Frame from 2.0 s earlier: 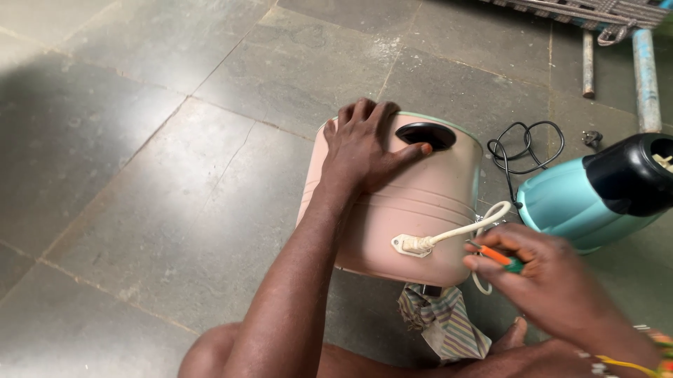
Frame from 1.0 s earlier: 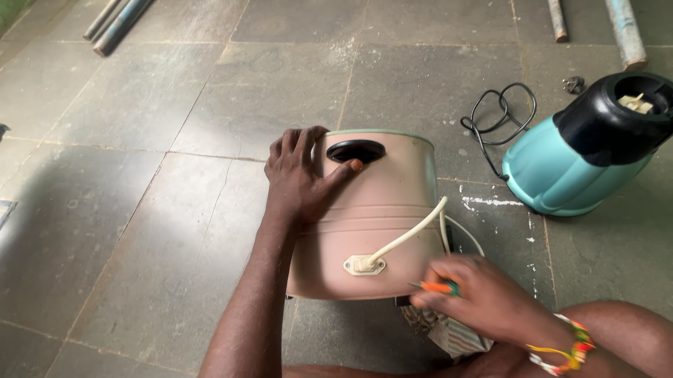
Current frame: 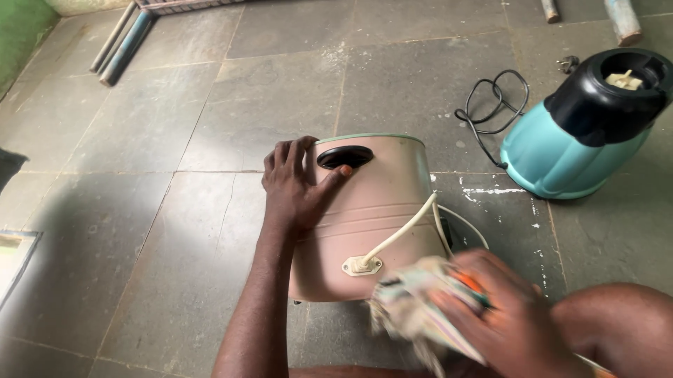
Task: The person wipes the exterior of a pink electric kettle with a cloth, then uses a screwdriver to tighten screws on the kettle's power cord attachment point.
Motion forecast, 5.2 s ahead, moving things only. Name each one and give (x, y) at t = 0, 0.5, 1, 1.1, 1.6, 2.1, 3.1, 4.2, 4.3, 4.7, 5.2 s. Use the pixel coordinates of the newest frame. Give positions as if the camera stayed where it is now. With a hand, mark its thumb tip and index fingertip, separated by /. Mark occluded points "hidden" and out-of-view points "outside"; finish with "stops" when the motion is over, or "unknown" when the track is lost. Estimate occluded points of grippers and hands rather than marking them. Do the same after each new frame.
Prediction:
orange and green screwdriver: (469, 283) (394, 221) (426, 312) (423, 294) (409, 271) (392, 257) (472, 269) (405, 255) (404, 256) (400, 258) (397, 261)
striped cloth rag: (415, 310) (387, 285) (396, 288) (395, 286) (394, 275) (397, 266) (458, 312) stops
right hand: (441, 300)/(450, 277) (390, 219)/(378, 204) (406, 305)/(392, 266) (405, 283)/(391, 257) (407, 268)/(376, 241) (381, 258)/(369, 239) (479, 303)/(461, 277) (419, 269)/(410, 248) (417, 268)/(407, 248) (413, 269)/(403, 254) (424, 271)/(414, 254)

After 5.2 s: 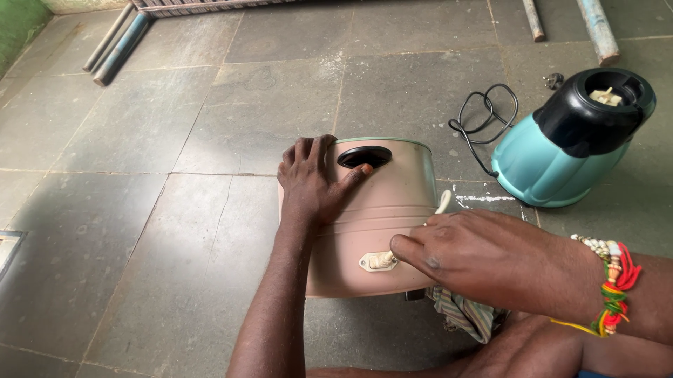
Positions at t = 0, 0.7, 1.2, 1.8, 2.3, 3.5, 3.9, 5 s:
pink electric kettle: (364, 217) (357, 218) (356, 218) (354, 218) (348, 220) stops
right hand: (438, 267)/(427, 251) (424, 269)/(422, 242) (442, 265)/(433, 253) (442, 265)/(432, 249) (428, 269)/(438, 260) (429, 275)/(424, 260) (415, 264)/(436, 242) (422, 277)/(429, 249)

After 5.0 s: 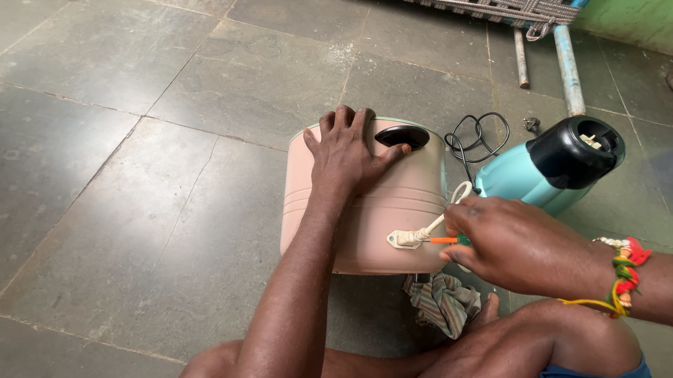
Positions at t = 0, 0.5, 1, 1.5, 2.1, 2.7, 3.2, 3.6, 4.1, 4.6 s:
right hand: (448, 257)/(454, 234) (485, 254)/(474, 242) (446, 235)/(463, 223) (484, 248)/(467, 234) (452, 235)/(470, 243) (478, 244)/(464, 233) (452, 230)/(467, 235) (462, 249)/(464, 218) (487, 253)/(476, 241) (445, 233)/(471, 246)

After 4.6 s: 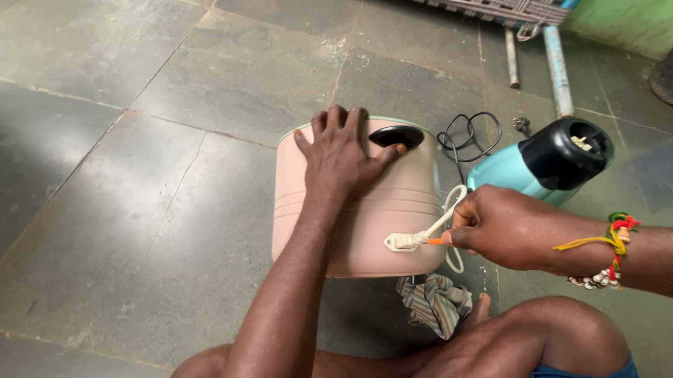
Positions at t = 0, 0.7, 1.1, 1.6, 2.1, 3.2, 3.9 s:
right hand: (440, 238)/(466, 251) (472, 253)/(462, 242) (453, 244)/(467, 246) (454, 254)/(452, 224) (477, 254)/(463, 243) (473, 259)/(459, 246) (448, 240)/(455, 245)

